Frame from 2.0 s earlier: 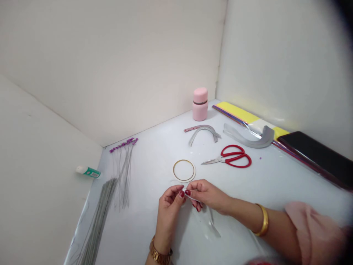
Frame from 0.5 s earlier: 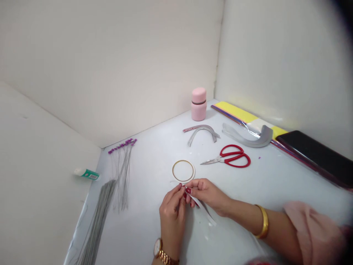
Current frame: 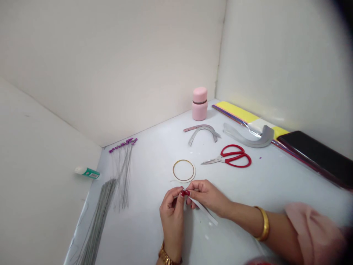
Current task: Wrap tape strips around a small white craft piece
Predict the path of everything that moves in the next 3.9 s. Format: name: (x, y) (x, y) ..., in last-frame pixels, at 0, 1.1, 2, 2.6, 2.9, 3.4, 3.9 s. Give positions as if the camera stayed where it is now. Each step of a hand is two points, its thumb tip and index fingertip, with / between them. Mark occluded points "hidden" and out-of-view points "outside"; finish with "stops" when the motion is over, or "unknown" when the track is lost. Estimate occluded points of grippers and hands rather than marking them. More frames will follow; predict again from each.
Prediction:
white paper strip craft piece: (195, 202) (194, 211) (195, 207) (197, 205) (197, 204) (198, 208) (195, 208)

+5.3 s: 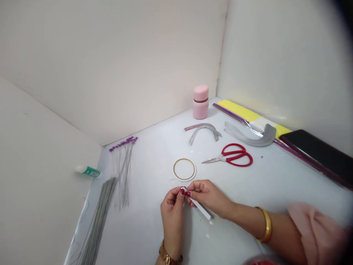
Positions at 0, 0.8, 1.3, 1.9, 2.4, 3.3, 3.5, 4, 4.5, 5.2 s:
white paper strip craft piece: (196, 203) (192, 206) (192, 204) (185, 193) (186, 194) (185, 190) (185, 189) (185, 190) (186, 192) (189, 195)
right hand: (185, 193)/(187, 196) (187, 190)/(187, 195) (186, 191)/(188, 195) (185, 192)/(188, 197) (185, 191)/(187, 196) (186, 189)/(188, 194) (185, 190)/(187, 195) (186, 193)/(190, 202) (186, 195)/(189, 204) (187, 188)/(187, 198)

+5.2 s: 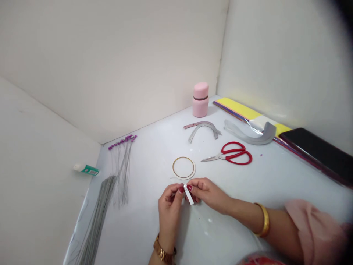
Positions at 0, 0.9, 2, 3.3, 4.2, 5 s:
white paper strip craft piece: (188, 194) (184, 188) (185, 189) (184, 194) (183, 189) (184, 188)
left hand: (182, 189)/(185, 185) (179, 190)/(182, 188) (183, 190)/(185, 189) (186, 195)/(189, 187) (180, 189)/(181, 188) (183, 190)/(183, 187)

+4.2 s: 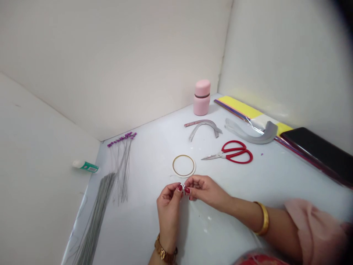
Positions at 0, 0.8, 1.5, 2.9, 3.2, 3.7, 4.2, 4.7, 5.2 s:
right hand: (185, 190)/(185, 190) (187, 187)/(186, 193) (186, 188)/(184, 191) (186, 185)/(189, 187) (187, 186)/(188, 188) (187, 184)/(189, 186) (187, 184)/(188, 187) (186, 186)/(188, 184) (185, 184)/(186, 182)

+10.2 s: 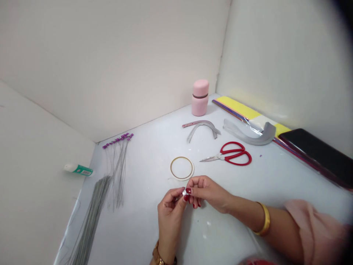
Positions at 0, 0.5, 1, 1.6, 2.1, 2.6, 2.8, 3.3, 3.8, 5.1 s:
left hand: (186, 195)/(186, 191) (186, 196)/(186, 190) (188, 199)/(188, 195) (190, 199)/(191, 196) (182, 194)/(186, 190) (187, 197)/(189, 194) (188, 199)/(192, 196) (185, 196)/(182, 186) (184, 198)/(190, 197) (183, 194)/(189, 198)
right hand: (186, 190)/(190, 195) (186, 191)/(189, 194) (188, 195)/(191, 196) (189, 197)/(192, 197) (188, 191)/(189, 194) (188, 194)/(190, 195) (189, 197)/(191, 197) (187, 191)/(190, 193) (186, 191)/(190, 193) (185, 186)/(190, 202)

